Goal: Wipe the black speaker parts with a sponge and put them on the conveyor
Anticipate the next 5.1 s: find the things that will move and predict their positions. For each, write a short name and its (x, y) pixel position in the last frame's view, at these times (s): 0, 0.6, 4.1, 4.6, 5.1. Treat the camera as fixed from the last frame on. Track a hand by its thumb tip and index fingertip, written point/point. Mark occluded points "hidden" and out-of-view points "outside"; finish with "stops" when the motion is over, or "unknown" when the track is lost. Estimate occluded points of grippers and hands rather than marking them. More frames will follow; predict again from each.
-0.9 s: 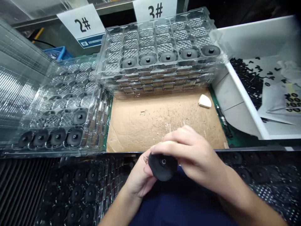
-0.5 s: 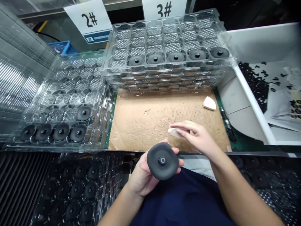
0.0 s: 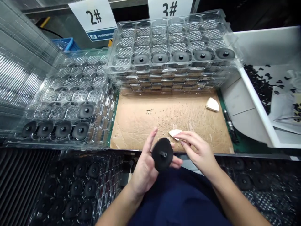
black oval speaker part: (163, 154) (173, 157) (120, 61) stops
black oval speaker part: hidden hidden hidden (204, 148) (181, 151)
left hand: (155, 160)/(155, 130) (177, 174)/(157, 133) (134, 123)/(136, 115) (171, 156)/(176, 143) (177, 162)/(199, 160)
right hand: (181, 141)/(174, 138) (182, 160)/(178, 154) unknown

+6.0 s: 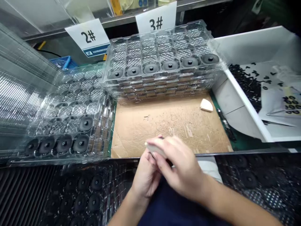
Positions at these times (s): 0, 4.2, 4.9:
black oval speaker part: (162, 161) hidden (166, 149)
white wedge sponge: (155, 149) hidden (160, 159)
right hand: (164, 149)/(154, 141) (185, 150)/(168, 151) (172, 162)/(159, 154)

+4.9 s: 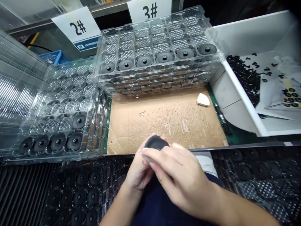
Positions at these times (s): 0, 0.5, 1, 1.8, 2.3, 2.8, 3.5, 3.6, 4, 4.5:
black oval speaker part: (156, 146) (157, 153) (154, 152) (149, 150) (163, 157) (157, 159) (149, 153) (154, 152) (158, 162) (165, 165)
white wedge sponge: (147, 157) (169, 149) (140, 153) (150, 165) (162, 141) (155, 131) (174, 128) stops
left hand: (158, 157)/(155, 135) (159, 163)/(155, 138) unknown
right hand: (159, 160)/(146, 152) (172, 153)/(160, 148) (159, 152)/(144, 152) (154, 165)/(141, 160) (172, 155)/(160, 150) (163, 132)/(152, 130) (173, 140)/(166, 137) (175, 142)/(169, 138) (167, 165)/(161, 157) (174, 173)/(172, 168)

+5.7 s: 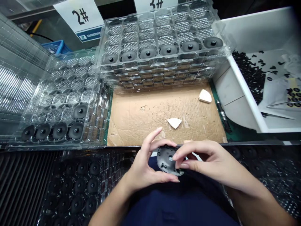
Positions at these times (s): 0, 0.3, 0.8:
black oval speaker part: (170, 159) (168, 168) (166, 158)
left hand: (179, 188)/(161, 128) (176, 201)/(164, 131) (175, 187)/(158, 131)
right hand: (177, 166)/(171, 161) (175, 176)/(172, 172) (178, 163)/(177, 157)

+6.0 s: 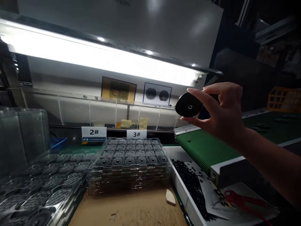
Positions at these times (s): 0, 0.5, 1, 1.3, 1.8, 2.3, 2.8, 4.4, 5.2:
black oval speaker part: (189, 105) (204, 99) (172, 160) outside outside (132, 218) outside outside outside
white wedge sponge: hidden outside outside outside outside outside (137, 208) outside outside
right hand: (184, 114)/(190, 91) (196, 114)/(208, 75) (172, 168)/(165, 149) outside outside outside (142, 213)/(136, 208) outside outside

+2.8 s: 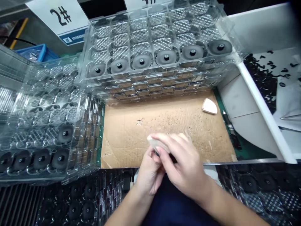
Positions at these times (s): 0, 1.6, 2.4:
black oval speaker part: (160, 154) (149, 204) (122, 176)
white wedge sponge: (158, 144) outside (93, 215)
left hand: (161, 149)/(161, 135) outside/(160, 188) (119, 194)/(125, 171)
right hand: (168, 148)/(157, 139) outside (109, 205)/(98, 196)

